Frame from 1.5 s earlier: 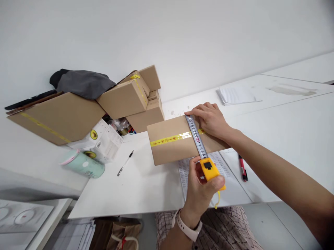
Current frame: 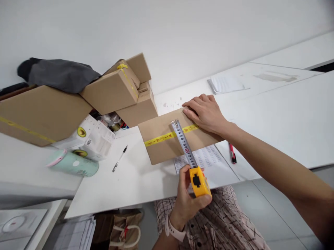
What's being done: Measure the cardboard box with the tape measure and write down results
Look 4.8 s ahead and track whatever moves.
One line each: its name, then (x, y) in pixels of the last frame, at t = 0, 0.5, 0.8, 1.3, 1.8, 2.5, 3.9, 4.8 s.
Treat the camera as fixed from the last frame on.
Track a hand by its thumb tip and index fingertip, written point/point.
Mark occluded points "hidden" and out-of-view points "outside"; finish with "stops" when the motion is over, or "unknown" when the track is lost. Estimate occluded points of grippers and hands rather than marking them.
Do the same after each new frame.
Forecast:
yellow tape measure: (199, 183) (195, 190) (197, 193) (198, 193) (163, 146) (166, 127) stops
red and black pen: (232, 153) (232, 153) (232, 153) (232, 153) (225, 143) hidden (238, 159) (239, 159)
left hand: (211, 196)/(191, 167) (206, 206)/(191, 176) (207, 209)/(193, 177) (208, 210)/(186, 169) (178, 156)/(152, 135) (226, 187)/(222, 170) (227, 190)/(224, 172) (228, 189)/(224, 172)
right hand: (185, 109)/(181, 109) (198, 138)/(192, 132) (196, 136)/(187, 132) (211, 165)/(206, 162) (223, 146)/(222, 141) unknown

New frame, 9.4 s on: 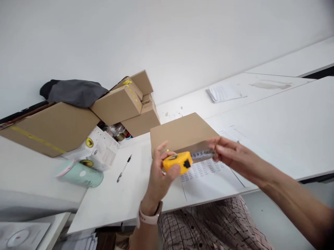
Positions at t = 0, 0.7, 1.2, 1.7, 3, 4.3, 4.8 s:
cardboard box with yellow tape: (184, 136) (184, 136) (184, 136) (184, 136) (184, 136) (176, 135) (176, 136)
yellow tape measure: (177, 163) (140, 143) (140, 144) (210, 207) (188, 191) (209, 190) (211, 179)
left hand: (177, 161)/(165, 143) (134, 139)/(136, 139) (134, 138)/(137, 138) (214, 230)/(207, 191) (184, 194)/(180, 173) (218, 201)/(203, 175) (221, 186)/(197, 163)
right hand: (215, 143)/(207, 141) (196, 122)/(199, 124) (195, 122)/(201, 128) (175, 119)/(180, 123) (176, 107)/(178, 114) (185, 111)/(172, 108) (184, 112)/(172, 113)

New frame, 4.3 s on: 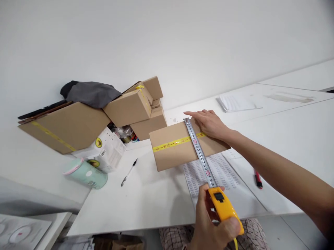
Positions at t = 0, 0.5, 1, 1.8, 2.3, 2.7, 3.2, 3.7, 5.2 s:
yellow tape measure: (224, 210) (226, 197) (219, 180) (218, 219) (222, 225) (220, 220) (219, 218) (178, 131) (181, 136)
red and black pen: (257, 177) (257, 177) (257, 177) (257, 177) (257, 177) (257, 177) (256, 171) (277, 170) (271, 185)
left hand: (238, 225)/(217, 190) (241, 208)/(210, 176) (233, 186)/(211, 166) (231, 241)/(209, 198) (234, 245)/(213, 199) (234, 243)/(208, 193) (231, 237)/(204, 191) (187, 139)/(178, 119) (256, 217)/(251, 197)
right hand: (199, 119)/(185, 115) (197, 120)/(184, 120) (199, 121)/(185, 121) (201, 148)/(200, 138) (226, 162)/(217, 159) (235, 170)/(235, 173) (253, 165)/(248, 165) (264, 161)/(266, 165) (241, 181)/(253, 189)

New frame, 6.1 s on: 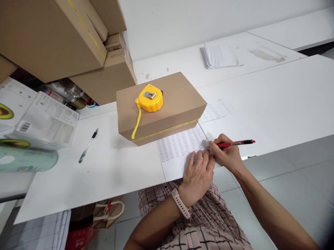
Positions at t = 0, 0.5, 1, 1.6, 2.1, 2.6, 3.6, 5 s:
yellow tape measure: (151, 98) (151, 98) (151, 98) (151, 98) (151, 98) (151, 98) (153, 95) (86, 111)
red and black pen: (233, 144) (234, 143) (234, 144) (235, 144) (241, 143) (217, 134) stops
left hand: (213, 169)/(213, 153) (213, 169)/(213, 153) (213, 169)/(213, 153) (212, 169)/(212, 154) (213, 171)/(212, 155) (174, 132)/(170, 120) (167, 104)/(156, 91) (71, 100)/(85, 108)
right hand: (208, 142)/(217, 148) (209, 142)/(218, 148) (211, 141)/(218, 148) (211, 141)/(219, 147) (228, 132)/(227, 126) (232, 130)/(228, 119) (235, 127)/(232, 122) (188, 81)/(192, 81)

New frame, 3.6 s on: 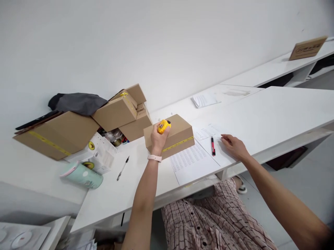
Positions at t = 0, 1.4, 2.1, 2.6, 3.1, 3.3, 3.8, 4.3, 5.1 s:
yellow tape measure: (163, 126) (129, 141) (139, 142) (139, 142) (137, 143) (162, 165) (181, 153) (170, 165) (155, 155)
left hand: (169, 128)/(164, 124) (126, 135)/(130, 139) (133, 135)/(140, 141) (133, 136)/(140, 140) (134, 138)/(139, 141) (158, 163)/(166, 155) (170, 147)/(181, 148) (170, 163)/(164, 153) (157, 150)/(148, 144)
right hand: (222, 139)/(221, 137) (181, 118)/(184, 117) (179, 119)/(184, 124) (180, 120)/(186, 124) (181, 115)/(185, 119) (170, 110)/(173, 114) (159, 120)/(168, 121) (175, 103)/(176, 109) (174, 107)/(177, 112)

